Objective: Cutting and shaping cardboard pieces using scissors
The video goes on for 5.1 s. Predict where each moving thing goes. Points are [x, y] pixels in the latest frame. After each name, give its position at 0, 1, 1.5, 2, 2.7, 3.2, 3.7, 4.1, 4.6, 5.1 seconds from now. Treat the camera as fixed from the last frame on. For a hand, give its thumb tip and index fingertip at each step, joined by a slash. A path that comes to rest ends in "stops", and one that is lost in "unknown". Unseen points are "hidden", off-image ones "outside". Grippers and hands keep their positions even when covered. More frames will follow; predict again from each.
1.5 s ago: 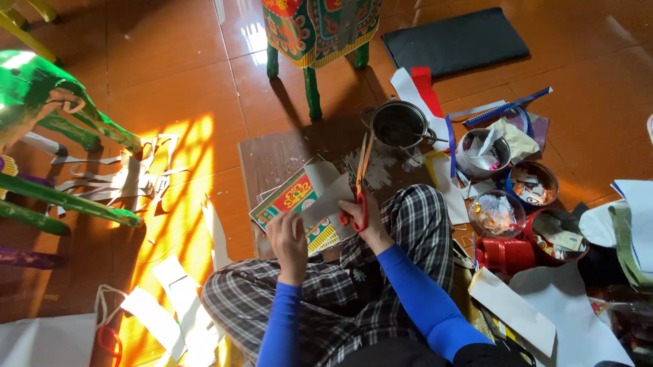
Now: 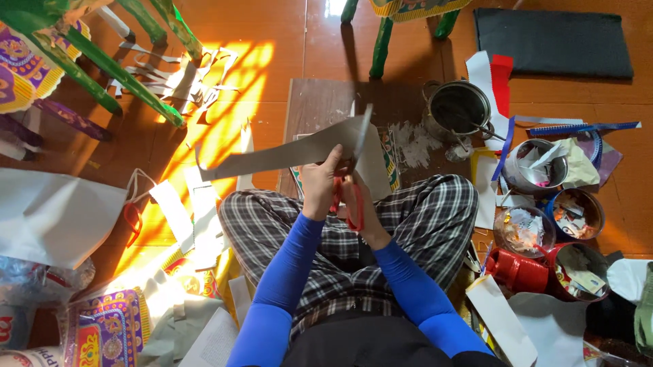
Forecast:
red-handled scissors: [353, 183] [348, 192] [345, 210] [332, 213] [340, 213] [341, 208] [348, 200] [349, 203] [345, 187] [348, 176]
tapered grey cardboard strip: [291, 153] [327, 86] [299, 116] [298, 123] [304, 125] [323, 133] [333, 141] [329, 153] [328, 163] [332, 173]
left hand: [343, 145]/[338, 146] [321, 153]/[315, 125] [291, 129]/[289, 113] [300, 127]/[302, 120] [302, 129]/[309, 130] [311, 132]/[315, 153] [329, 141]/[329, 155] [333, 155]/[332, 169] [337, 166]/[334, 179] [338, 191]/[336, 181]
right hand: [345, 177]/[335, 171] [337, 197]/[336, 194] [337, 207]/[335, 208] [323, 210]/[321, 220] [330, 217]/[333, 222] [332, 215]/[331, 215] [344, 200]/[327, 192] [343, 199]/[335, 205] [339, 179]/[341, 198] [339, 171]/[343, 185]

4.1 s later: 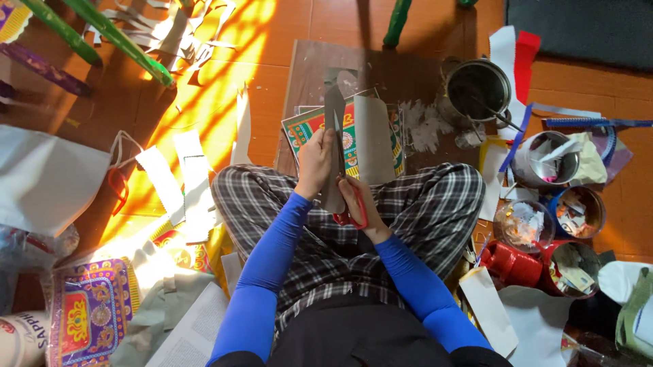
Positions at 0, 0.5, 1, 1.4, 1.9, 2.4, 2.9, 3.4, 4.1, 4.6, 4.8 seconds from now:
red-handled scissors: [345, 183] [341, 163] [344, 149] [350, 148] [389, 158] [383, 166] [381, 164] [364, 164] [384, 149] [364, 157] [369, 159]
tapered grey cardboard strip: [333, 138] [326, 137] [328, 143] [271, 97] [239, 124] stops
wide grey cardboard piece: [373, 140] [373, 140] [373, 140] [373, 140] [373, 140] [373, 140] [373, 140] [361, 134] [298, 51] [293, 97] [297, 85]
thin hooked cardboard offcut: hidden hidden hidden [342, 163] [342, 153] [312, 174] hidden hidden hidden hidden hidden
left hand: [332, 130]/[330, 144] [334, 139]/[330, 153] [332, 164]/[330, 152] [270, 140]/[274, 123] [316, 150]/[311, 147] [322, 155]/[318, 158] [314, 140]/[310, 142] [357, 184]/[355, 185] [344, 111]/[333, 103] [352, 118]/[343, 117] [348, 117]/[339, 108]
right hand: [339, 179]/[330, 184] [335, 153]/[335, 174] [335, 143]/[338, 159] [345, 145]/[342, 156] [382, 155]/[377, 165] [376, 157]/[371, 167] [376, 157]/[379, 169] [369, 152]/[365, 177] [379, 153]/[362, 146] [356, 162]/[348, 143] [363, 170]/[349, 153]

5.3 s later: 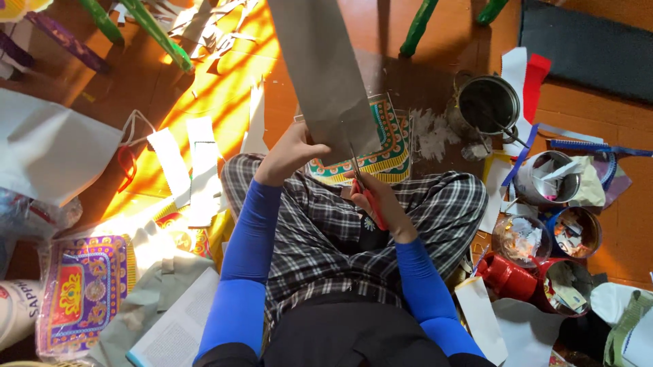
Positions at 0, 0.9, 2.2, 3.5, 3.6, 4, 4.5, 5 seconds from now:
red-handled scissors: [360, 181] [363, 187] [356, 179] [365, 154] [366, 154] [377, 167] [374, 168] [379, 148]
wide grey cardboard piece: [321, 71] [336, 70] [350, 128] [361, 134] [355, 122] [374, 132] [370, 135] [366, 93]
left hand: [328, 155]/[337, 138] [330, 159]/[341, 143] [350, 156]/[332, 131] [357, 169]/[342, 146] [354, 162]/[338, 139] [354, 166]/[351, 159] [361, 179]/[358, 176] [364, 148]/[359, 140]
right hand: [348, 195]/[344, 176] [349, 196]/[347, 177] [353, 171]/[347, 185] [354, 148]/[353, 158] [355, 153]/[356, 156] [372, 173]/[379, 164] [377, 173]/[380, 163] [376, 163]/[380, 142]

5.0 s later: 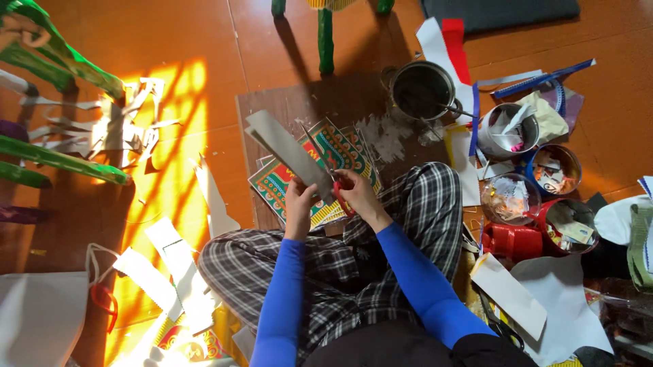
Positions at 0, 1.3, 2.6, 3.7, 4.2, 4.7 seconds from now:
red-handled scissors: [332, 178] [322, 197] [319, 214] [308, 238] [308, 227] [311, 213]
wide grey cardboard piece: [289, 153] [232, 218] [265, 118] [247, 166] [258, 169] [278, 171]
left hand: [318, 186]/[311, 179] [309, 167]/[277, 154] [281, 182]/[258, 136] [242, 151]/[247, 142] [252, 159]/[261, 174] [271, 160]/[279, 177]
right hand: [335, 194]/[331, 172] [309, 208]/[306, 187] [314, 226]/[311, 225] [299, 239]/[293, 242] [301, 226]/[303, 237] [305, 209]/[299, 216]

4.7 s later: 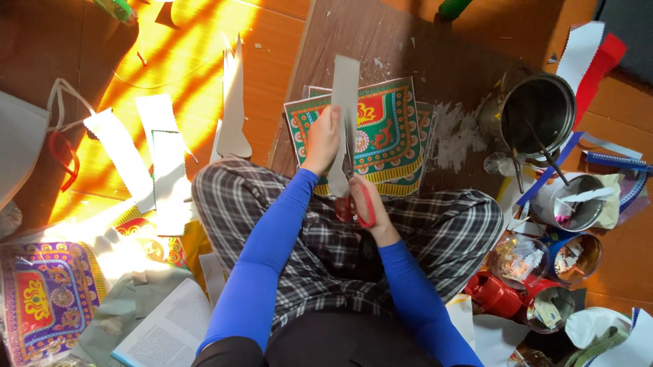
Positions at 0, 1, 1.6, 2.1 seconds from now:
red-handled scissors: [353, 181] [361, 146] [403, 164] [369, 157]
wide grey cardboard piece: [343, 122] [350, 140] [248, 77] [215, 127]
narrow wedge cardboard offcut: hidden hidden [363, 136] [345, 137]
left hand: [340, 104]/[336, 124] [349, 136]/[347, 131] [255, 81]/[252, 59] [337, 160]/[326, 142]
right hand: [351, 177]/[338, 177] [352, 137]/[351, 154] [390, 159]/[390, 169] [366, 172]/[372, 165]

